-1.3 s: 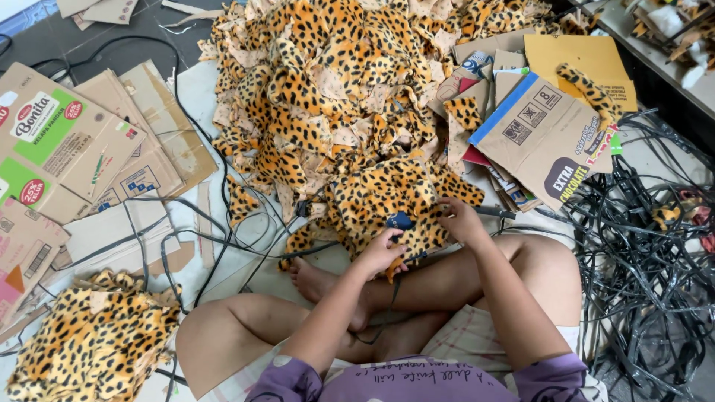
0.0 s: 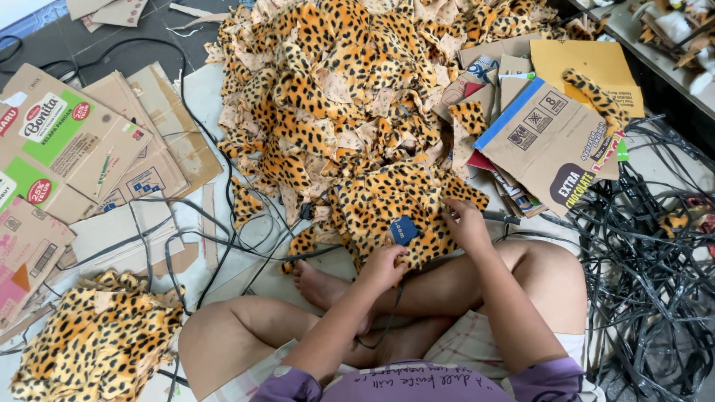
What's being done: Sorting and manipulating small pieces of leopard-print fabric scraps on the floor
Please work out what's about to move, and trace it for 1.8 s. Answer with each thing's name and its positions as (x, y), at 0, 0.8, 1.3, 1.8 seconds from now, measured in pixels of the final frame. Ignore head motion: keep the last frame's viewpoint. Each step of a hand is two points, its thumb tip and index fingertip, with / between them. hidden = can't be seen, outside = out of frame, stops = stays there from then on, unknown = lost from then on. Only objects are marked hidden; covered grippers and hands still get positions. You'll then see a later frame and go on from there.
left hand: (406, 269)/(408, 256) (402, 269)/(402, 261) (402, 269)/(404, 262) (402, 248)/(397, 225)
right hand: (447, 213)/(444, 201) (435, 217)/(437, 205) (433, 216)/(436, 205) (415, 219)/(422, 192)

